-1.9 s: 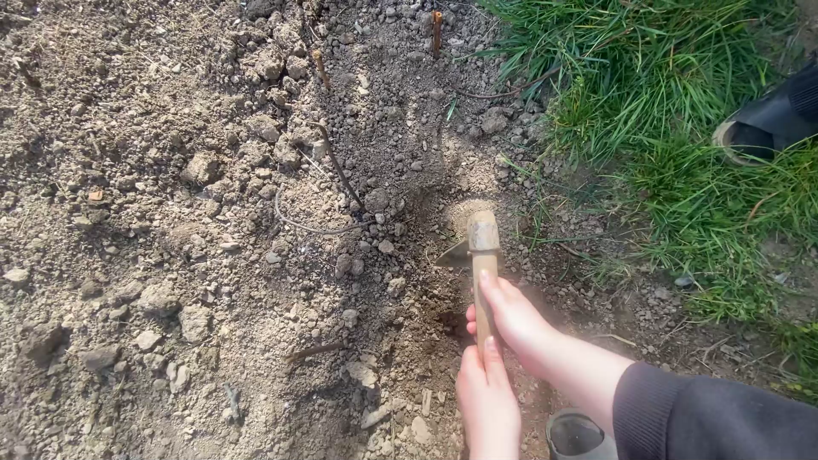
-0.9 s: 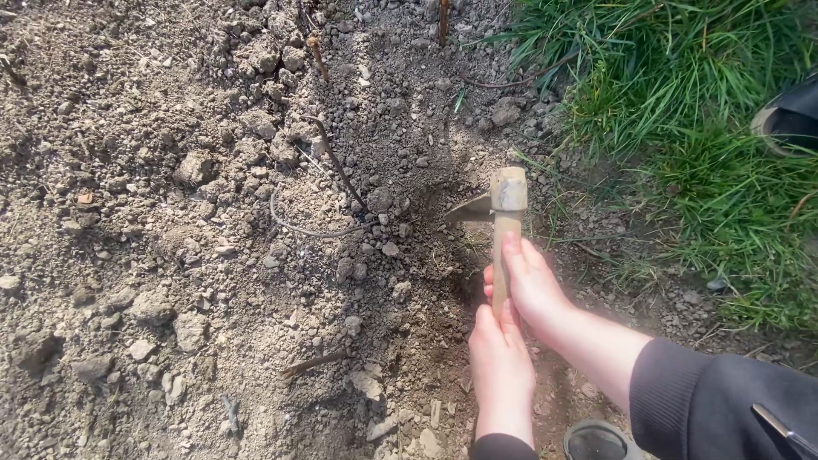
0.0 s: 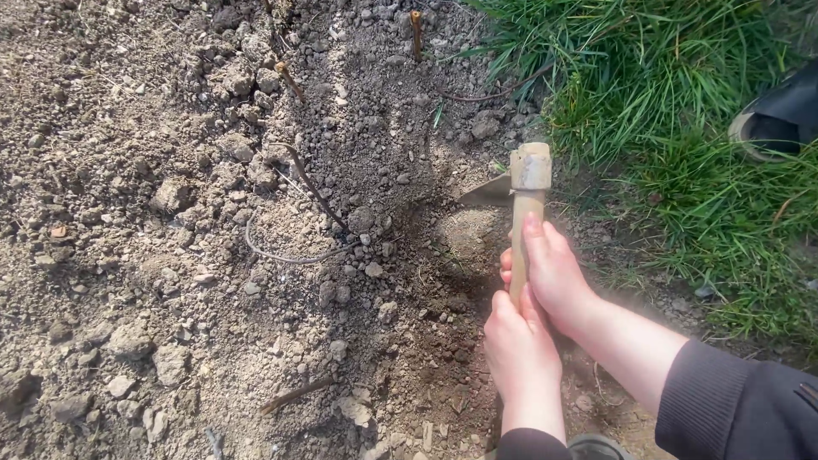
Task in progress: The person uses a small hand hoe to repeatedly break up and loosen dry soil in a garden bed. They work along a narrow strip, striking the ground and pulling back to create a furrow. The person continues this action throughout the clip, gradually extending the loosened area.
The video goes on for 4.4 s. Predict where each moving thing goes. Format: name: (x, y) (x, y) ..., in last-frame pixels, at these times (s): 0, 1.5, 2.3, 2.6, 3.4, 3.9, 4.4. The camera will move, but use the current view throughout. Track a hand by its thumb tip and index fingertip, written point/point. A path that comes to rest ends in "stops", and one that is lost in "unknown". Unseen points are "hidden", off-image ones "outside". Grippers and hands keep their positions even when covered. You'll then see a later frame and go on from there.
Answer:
small hand hoe with wooden handle: (528, 204) (483, 278) (474, 299) (475, 265) (527, 265) (537, 289) (515, 293)
left hand: (525, 286)/(520, 305) (487, 358)/(499, 386) (480, 376)/(494, 398) (482, 341)/(497, 372) (524, 341)/(538, 374) (533, 366)/(535, 395) (518, 362)/(530, 396)
right hand: (532, 216)/(514, 238) (485, 289)/(470, 309) (475, 310)/(464, 331) (477, 275)/(465, 295) (529, 274)/(515, 291) (540, 297)/(522, 317) (517, 298)/(503, 324)

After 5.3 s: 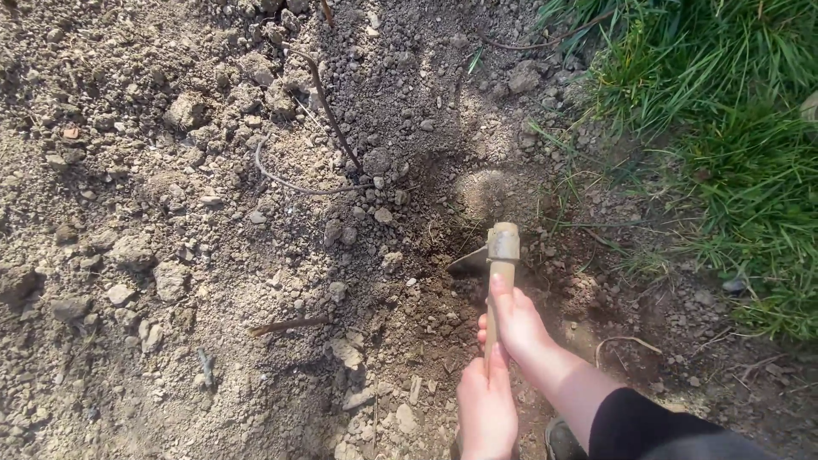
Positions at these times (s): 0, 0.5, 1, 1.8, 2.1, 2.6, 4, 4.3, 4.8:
small hand hoe with wooden handle: (501, 270) (499, 202) (459, 333) (448, 333) (463, 326) (514, 260) (631, 294) (678, 190) (596, 310)
left hand: (493, 343)/(511, 380) (504, 311)/(505, 315) (467, 419)/(477, 438) (446, 419)/(464, 429) (457, 417)/(467, 420) (503, 343)/(514, 358) (588, 378)/(556, 399) (618, 291)/(598, 309) (573, 392)/(556, 423)
right hand: (499, 275)/(485, 300) (501, 236)/(487, 232) (456, 365)/(443, 386) (442, 363)/(433, 385) (459, 360)/(447, 383) (513, 285)/(500, 309) (566, 336)/(575, 342) (603, 236)/(614, 247) (548, 354)/(559, 359)

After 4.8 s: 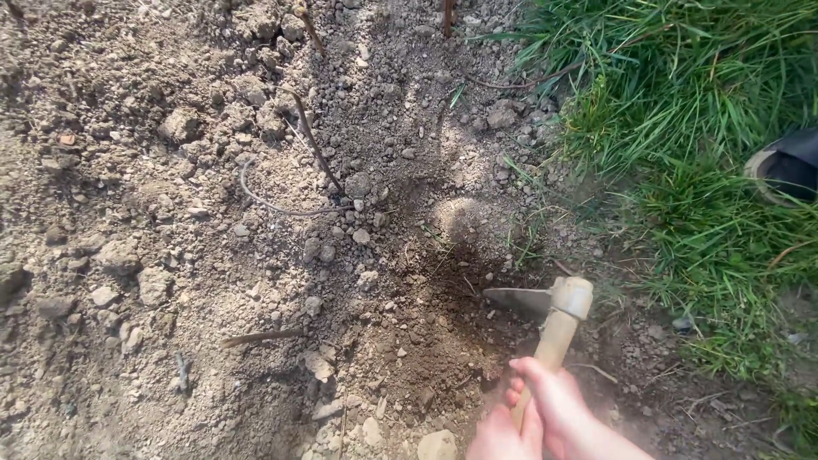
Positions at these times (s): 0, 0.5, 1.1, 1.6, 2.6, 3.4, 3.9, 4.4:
small hand hoe with wooden handle: (560, 325) (632, 269) (607, 329) (514, 336) (443, 368) (401, 352) (412, 338) (388, 390)
left hand: (534, 400)/(517, 428) (592, 342)/(571, 372) (562, 405)/(542, 427) (492, 412)/(492, 440) (421, 449)/outside (379, 434)/outside (384, 422)/(401, 455) outside
right hand: (512, 363)/(522, 368) (619, 293)/(592, 304) (550, 366)/(562, 370) (475, 372)/(484, 380) (432, 398)/(426, 416) (389, 377)/(388, 394) (378, 402)/(395, 391) (355, 454)/(362, 449)

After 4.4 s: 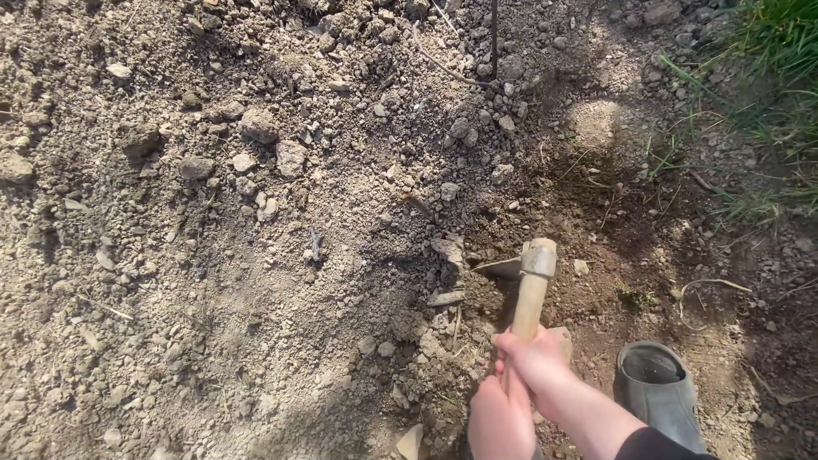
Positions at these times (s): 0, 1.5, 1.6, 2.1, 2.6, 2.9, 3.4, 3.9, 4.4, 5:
small hand hoe with wooden handle: (533, 285) (644, 174) (630, 196) (646, 266) (654, 241) (644, 302) (781, 199) (678, 307) outside outside
left hand: (511, 360)/(520, 394) (619, 261)/(617, 294) (612, 279)/(613, 310) (630, 349)/(624, 390) (626, 309)/(637, 348) (615, 374)/(616, 414) (723, 273)/(707, 312) (642, 382)/(631, 405) (780, 292)/(736, 326) (801, 359)/(753, 384)
right hand: (496, 343)/(503, 339) (644, 197)/(612, 231) (627, 217)/(599, 250) (639, 285)/(615, 317) (648, 254)/(624, 290) (642, 316)/(620, 352) (717, 229)/(725, 247) (637, 350)/(657, 361) (748, 265)/(767, 273) (789, 318)/(810, 329)

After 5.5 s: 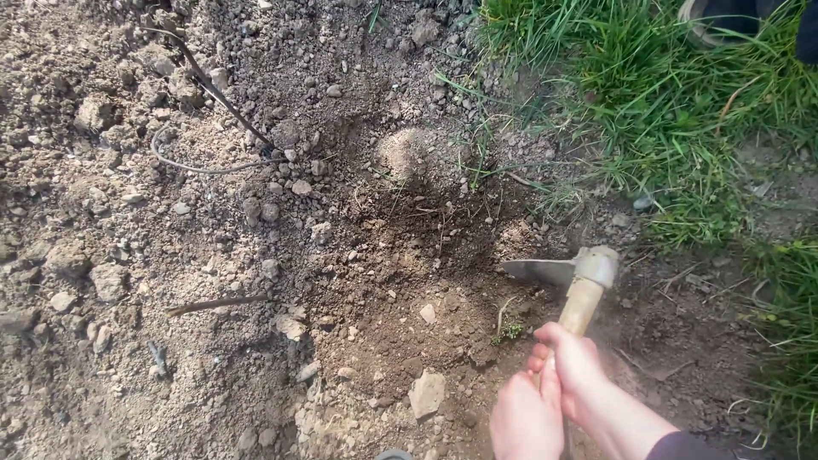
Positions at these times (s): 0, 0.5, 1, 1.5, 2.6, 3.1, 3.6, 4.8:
small hand hoe with wooden handle: (584, 293) (678, 256) (521, 330) (514, 250) (390, 360) (346, 321) (310, 404) (252, 415)
left hand: (551, 361)/(542, 395) (618, 343)/(612, 368) (495, 408)/(505, 444) (476, 343)/(495, 372) (382, 441)/outside (336, 415)/(378, 405) outside outside
right hand: (535, 332)/(550, 336) (625, 286)/(624, 303) (484, 370)/(500, 379) (477, 287)/(488, 304) (375, 399)/(386, 414) (342, 366)/(352, 369) (298, 441)/(333, 412) (251, 447)/outside

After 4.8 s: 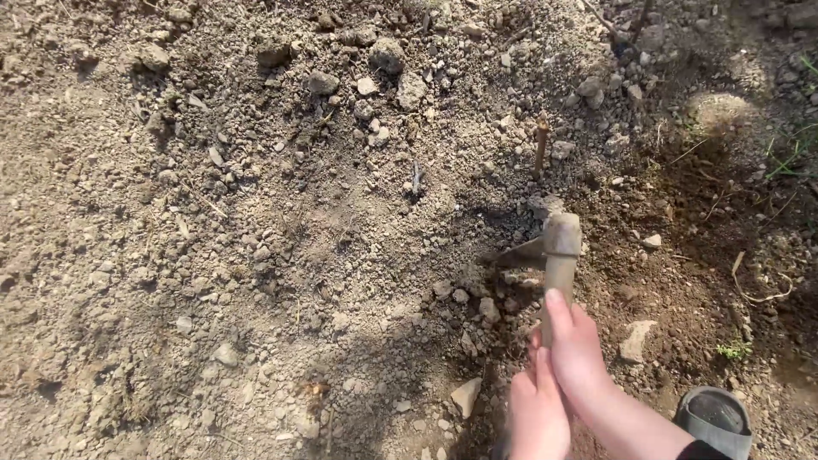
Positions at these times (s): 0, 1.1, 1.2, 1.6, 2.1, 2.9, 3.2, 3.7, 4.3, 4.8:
small hand hoe with wooden handle: (560, 266) (528, 235) (523, 225) (495, 283) (512, 229) (540, 258) (551, 319) (596, 268) (574, 333) (639, 250)
left hand: (542, 348)/(576, 390) (504, 318)/(536, 358) (501, 308)/(529, 346) (481, 360)/(515, 397) (490, 315)/(513, 352) (514, 340)/(542, 375) (528, 394)/(546, 436) (610, 402)/(602, 392) (586, 455)/(574, 455) (627, 351)/(628, 367)
right hand: (550, 291)/(535, 326) (496, 305)/(504, 295) (494, 294)/(505, 289) (476, 342)/(490, 339) (480, 298)/(492, 296) (508, 324)/(517, 322) (523, 374)/(537, 380) (599, 279)/(569, 297) (578, 348)/(560, 367) (641, 263)/(611, 272)

